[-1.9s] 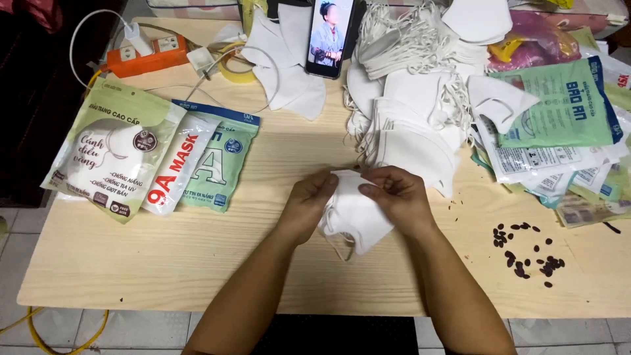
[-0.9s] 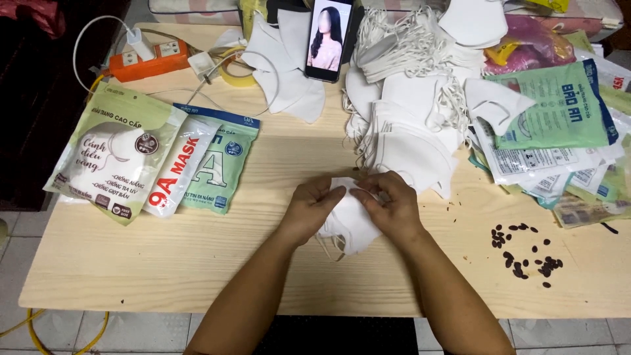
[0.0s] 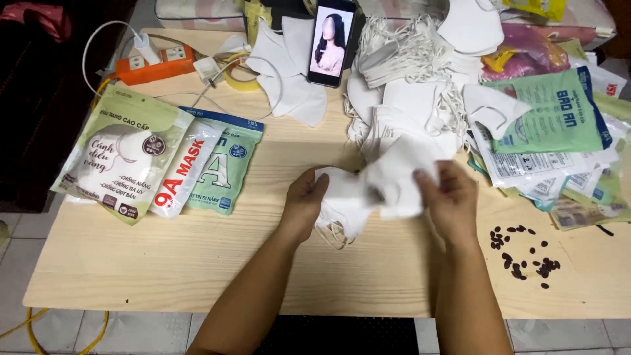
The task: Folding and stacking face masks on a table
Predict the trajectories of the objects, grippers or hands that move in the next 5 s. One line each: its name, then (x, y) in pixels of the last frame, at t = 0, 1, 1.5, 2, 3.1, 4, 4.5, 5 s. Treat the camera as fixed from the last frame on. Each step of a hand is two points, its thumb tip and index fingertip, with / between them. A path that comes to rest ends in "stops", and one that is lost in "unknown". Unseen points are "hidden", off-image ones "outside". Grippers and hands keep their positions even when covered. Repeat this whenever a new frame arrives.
white face mask: (402, 176) (353, 198) hidden hidden hidden hidden hidden hidden
white face mask: hidden (412, 165) (412, 165) (412, 165) (397, 166) (353, 198) hidden hidden
right hand: (415, 172)/(420, 169) (502, 252)/(486, 243) (420, 257)/(419, 260) unknown

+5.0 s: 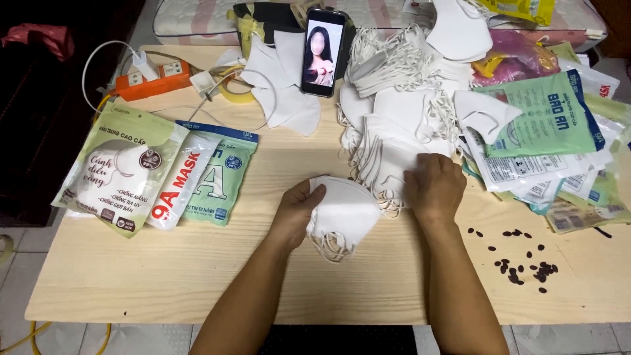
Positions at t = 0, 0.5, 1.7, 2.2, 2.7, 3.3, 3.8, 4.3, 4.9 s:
white face mask: (399, 166) (395, 173) (346, 205) hidden hidden hidden hidden hidden hidden
white face mask: hidden hidden (404, 162) (404, 162) (404, 163) (349, 206) hidden hidden hidden
white face mask: hidden hidden hidden hidden hidden (400, 163) (400, 163) (393, 166) (367, 197)
right hand: (411, 174)/(422, 157) (414, 168)/(418, 162) (363, 186)/(365, 179) (410, 173)/(430, 152) (429, 160)/(436, 161) (362, 192)/(367, 189) (403, 168)/(412, 154) (410, 169)/(418, 161) (388, 176)/(395, 162)

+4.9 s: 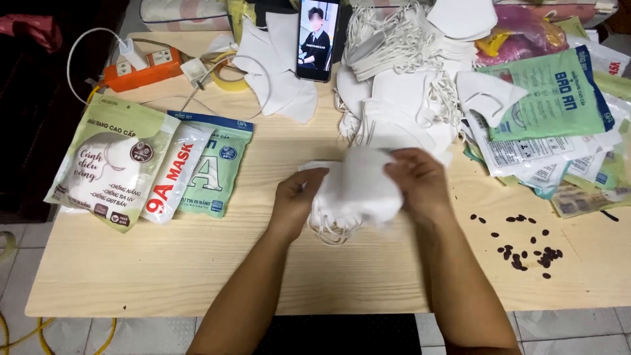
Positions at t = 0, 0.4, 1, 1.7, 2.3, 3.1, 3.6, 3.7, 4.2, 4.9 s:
stack of white face masks: (333, 205) (341, 202) (336, 203) (338, 209) (342, 214) (345, 216) (342, 214) (341, 213) (350, 216) (349, 206)
white face mask: (365, 185) (344, 195) hidden hidden hidden hidden hidden hidden hidden hidden
left hand: (318, 173)/(325, 169) (321, 176)/(328, 174) (320, 176)/(326, 175) (326, 180)/(333, 179) (330, 182)/(334, 178) (329, 181)/(336, 180) (323, 180)/(330, 180) (321, 179)/(328, 179) (330, 182)/(339, 178) (322, 175)/(327, 171)
right hand: (387, 163)/(394, 149) (352, 178)/(357, 164) (350, 180)/(351, 173) (347, 184)/(347, 173) (346, 181)/(349, 174) (348, 186)/(352, 180) (347, 185)/(348, 176) (350, 184)/(349, 177) (355, 185)/(354, 177) (401, 158)/(416, 137)

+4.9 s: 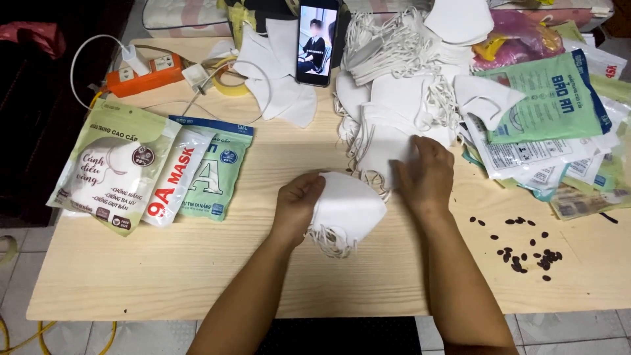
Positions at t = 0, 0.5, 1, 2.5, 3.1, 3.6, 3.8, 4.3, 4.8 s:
white face mask: (388, 153) (388, 158) (354, 205) hidden hidden hidden hidden hidden hidden
white face mask: hidden hidden (401, 153) (385, 158) (349, 202) (346, 201) (346, 201) hidden hidden
right hand: (400, 161)/(414, 140) (414, 152)/(418, 149) (358, 185)/(359, 179) (401, 157)/(412, 149) (360, 181)/(363, 176) (354, 185)/(357, 183) (360, 182)/(361, 178) (404, 159)/(425, 135) (429, 147)/(438, 148)

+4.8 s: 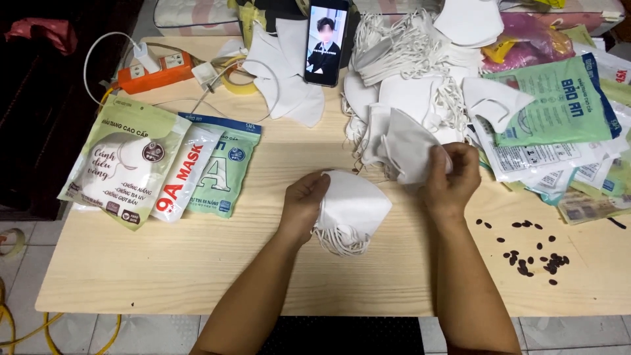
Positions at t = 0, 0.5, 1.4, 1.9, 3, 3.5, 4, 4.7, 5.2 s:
white face mask: (409, 148) (356, 194) hidden hidden hidden hidden hidden hidden hidden
white face mask: hidden (398, 136) (398, 136) (398, 136) (403, 146) (354, 190) (352, 193) hidden hidden
right hand: (436, 148)/(445, 149) (373, 172)/(378, 171) (390, 165)/(396, 162) (413, 160)/(433, 139) (435, 149)/(442, 146) (379, 179)/(382, 175) (375, 185)/(379, 181) (406, 161)/(427, 137) (407, 161)/(421, 147)

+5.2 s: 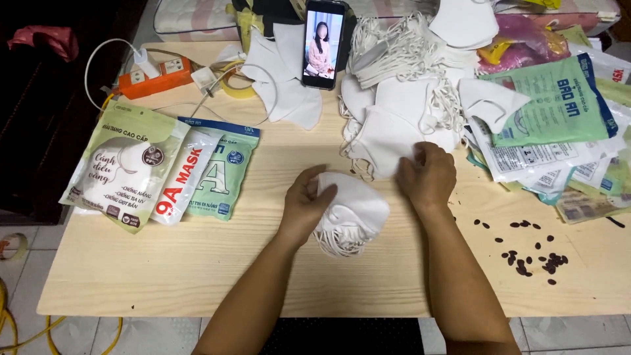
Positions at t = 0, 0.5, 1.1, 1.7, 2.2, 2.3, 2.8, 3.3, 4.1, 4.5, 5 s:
white face mask: (386, 141) (384, 158) (354, 198) hidden hidden hidden hidden hidden hidden hidden hidden
white face mask: hidden hidden (386, 137) (406, 148) (359, 193) (360, 193) (356, 189) hidden hidden hidden hidden
white face mask: hidden hidden hidden hidden (390, 135) (390, 135) (386, 140) (414, 154) (360, 187) (355, 183) (360, 185)
left hand: (330, 187)/(322, 168) (331, 193)/(334, 182) (325, 185)/(325, 184) (319, 181)/(326, 178) (325, 182)/(334, 187) (326, 183)/(334, 188) (321, 181)/(328, 190) (318, 178)/(327, 182) (322, 176)/(332, 184) (312, 171)/(320, 176) (319, 179)/(329, 176)
right hand: (405, 162)/(418, 148) (417, 157)/(419, 155) (398, 160)/(407, 153) (441, 150)/(444, 147) (382, 179)/(382, 175) (381, 176)/(381, 171) (408, 154)/(425, 144) (444, 149)/(453, 143) (388, 171)/(390, 161) (391, 167)/(395, 160) (396, 164)/(395, 161)

